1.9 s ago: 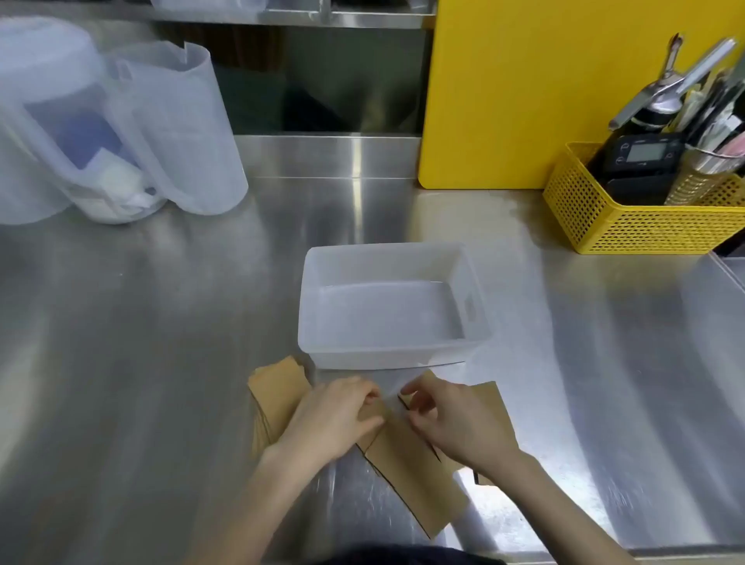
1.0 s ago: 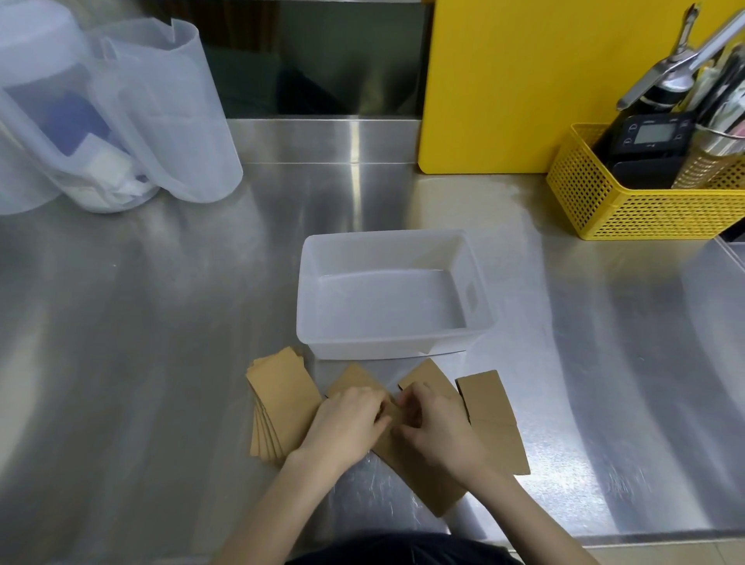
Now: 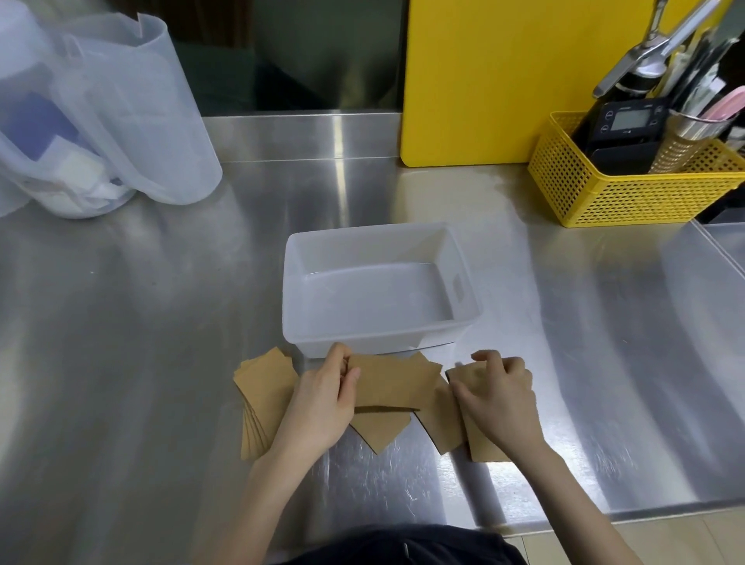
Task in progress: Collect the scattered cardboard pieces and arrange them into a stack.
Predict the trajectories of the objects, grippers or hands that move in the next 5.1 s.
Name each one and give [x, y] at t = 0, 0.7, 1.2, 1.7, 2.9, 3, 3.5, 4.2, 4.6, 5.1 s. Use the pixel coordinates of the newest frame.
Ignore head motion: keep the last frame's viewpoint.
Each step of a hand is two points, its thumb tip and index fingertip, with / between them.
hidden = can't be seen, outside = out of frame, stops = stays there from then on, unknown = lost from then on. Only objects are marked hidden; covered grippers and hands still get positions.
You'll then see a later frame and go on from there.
brown cardboard piece: [390, 382] [384, 380] [370, 378] hidden hidden hidden hidden hidden hidden hidden
brown cardboard piece: [482, 411] [472, 405] [401, 374] [383, 380] [351, 372] [348, 371] [337, 367] hidden hidden hidden
brown cardboard piece: [438, 405] [438, 405] hidden hidden [442, 394] [442, 392] [422, 380] [360, 375] [332, 370] [284, 361]
brown cardboard piece: [370, 410] [370, 410] [370, 410] [370, 410] [370, 410] [370, 410] [370, 410] [370, 410] [370, 410] [351, 402]
left hand: [356, 364]/[353, 367] [343, 361]/[347, 357] [339, 358]/[347, 357] [352, 368]/[358, 356] [311, 358]/[322, 347] [307, 357]/[319, 346] [298, 352]/[311, 343] [323, 358]/[333, 353] [287, 355]/[298, 346] [236, 354]/[247, 343]
right hand: [451, 382]/[474, 356] [447, 395]/[464, 356] [386, 398]/[373, 338] [372, 406]/[356, 343] [432, 410]/[454, 370] [434, 410]/[452, 365] [422, 405]/[429, 352] [375, 396]/[359, 336] [362, 391]/[370, 322] [350, 428]/[376, 377]

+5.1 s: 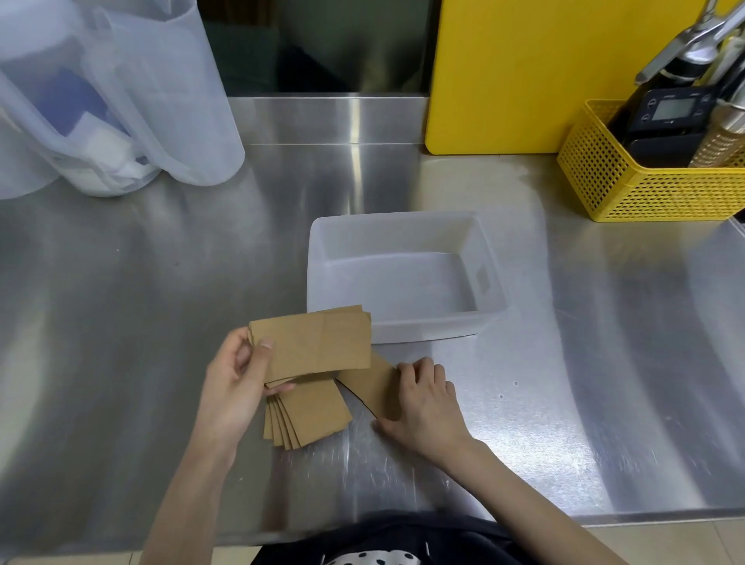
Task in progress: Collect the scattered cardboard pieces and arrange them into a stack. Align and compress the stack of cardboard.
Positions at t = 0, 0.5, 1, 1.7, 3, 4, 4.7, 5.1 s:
brown cardboard piece: [312, 344] [311, 343] [329, 342] hidden hidden hidden hidden hidden
brown cardboard piece: [380, 388] [408, 387] [430, 353] [373, 354] [448, 381] [451, 383] [365, 372] [304, 377]
left hand: [265, 335]/[275, 325] [265, 334]/[275, 322] [287, 327]/[297, 320] [343, 342]/[348, 328] [418, 381]/[406, 343] [418, 376]/[416, 370] [329, 350]/[326, 342] [281, 344]/[278, 328]
right hand: [371, 414]/[398, 365] [417, 411]/[426, 361] [447, 391]/[443, 331] [402, 379]/[383, 314] [480, 390]/[471, 345] [480, 383]/[473, 361] [392, 383]/[392, 361] [335, 378]/[344, 377]

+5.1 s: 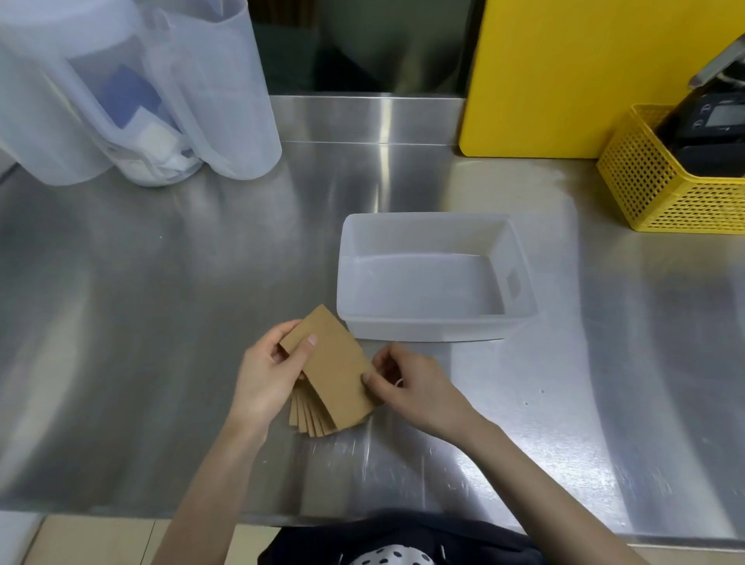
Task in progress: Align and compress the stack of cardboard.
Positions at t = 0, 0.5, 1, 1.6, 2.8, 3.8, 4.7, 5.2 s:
brown cardboard piece: [333, 366] [323, 373] [323, 376] [325, 384] [334, 401] hidden hidden hidden
stack of brown cardboard pieces: [322, 387] [322, 387] [322, 384] [324, 383] [330, 384] [408, 363] [399, 363] [396, 365]
left hand: [312, 333]/[310, 317] [313, 338]/[302, 318] [315, 356]/[296, 339] [321, 356]/[304, 333] [335, 409]/[320, 347] [413, 400]/[393, 333] [414, 402]/[388, 327] [408, 405]/[381, 334]
right hand: [362, 370]/[371, 370] [343, 376]/[359, 376] [328, 366]/[349, 346] [318, 380]/[336, 361] [336, 408]/[341, 349] [414, 408]/[426, 337] [400, 404]/[420, 343] [396, 409]/[414, 349]

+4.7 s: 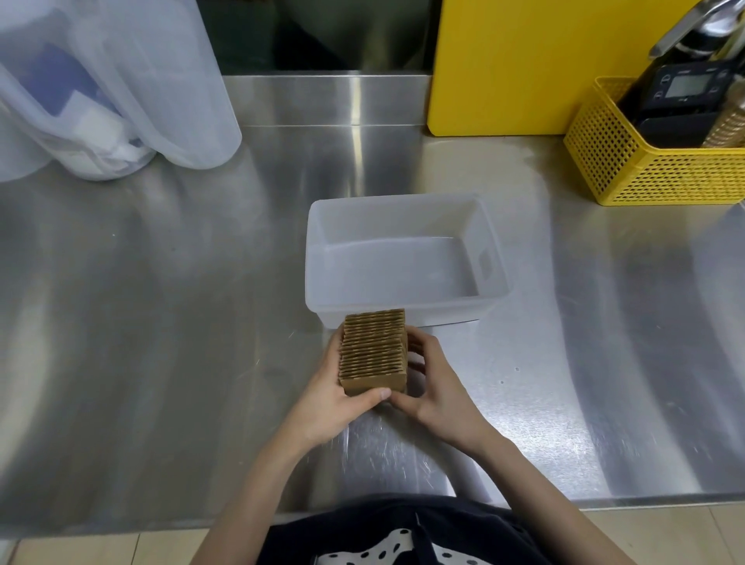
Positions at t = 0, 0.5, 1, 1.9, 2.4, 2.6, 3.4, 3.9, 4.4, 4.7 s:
stack of brown cardboard pieces: [374, 352] [371, 354] [380, 360] [390, 375] [392, 382] [393, 382] [393, 374] [392, 369] stops
left hand: [388, 391]/[360, 317] [383, 394]/[353, 324] [397, 403]/[362, 321] [374, 404]/[346, 332] [374, 411]/[346, 337] [374, 413]/[337, 324] [374, 397]/[350, 336] [376, 395]/[348, 333] [366, 388]/[350, 331] [369, 390]/[352, 333]
right hand: [375, 394]/[394, 330] [373, 399]/[388, 336] [399, 410]/[404, 345] [425, 403]/[413, 330] [421, 412]/[426, 326] [423, 411]/[432, 325] [418, 405]/[430, 326] [420, 394]/[417, 329] [423, 391]/[415, 336] [423, 391]/[415, 337]

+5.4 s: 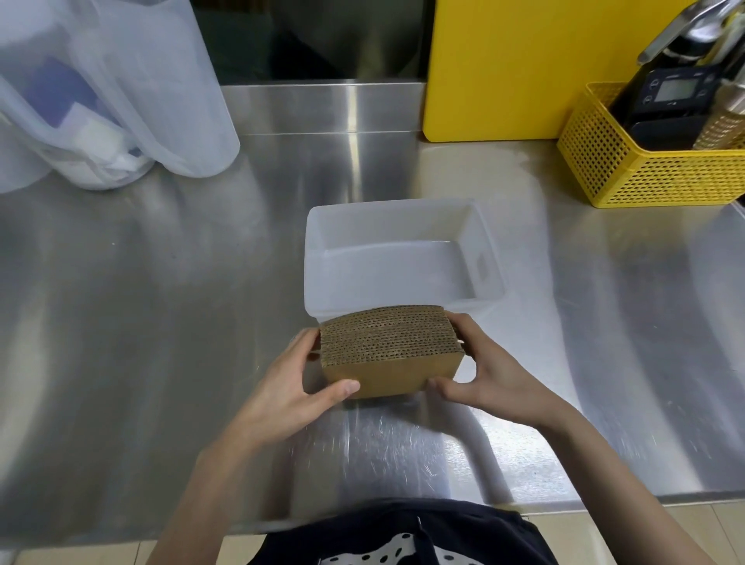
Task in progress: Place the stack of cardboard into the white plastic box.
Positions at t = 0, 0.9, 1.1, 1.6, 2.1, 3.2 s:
stack of brown cardboard pieces: [389, 350] [375, 247] [369, 236] [365, 251] [359, 258] [343, 274]
left hand: [363, 386]/[352, 329] [346, 235]/[338, 208] [342, 215]/[333, 195] [360, 215]/[359, 206] [357, 225]/[353, 231] [335, 239]/[337, 239]
right hand: [431, 383]/[420, 313] [397, 269]/[408, 230] [384, 260]/[399, 243] [366, 282]/[368, 293] [356, 284]/[362, 293] [338, 279]/[363, 281]

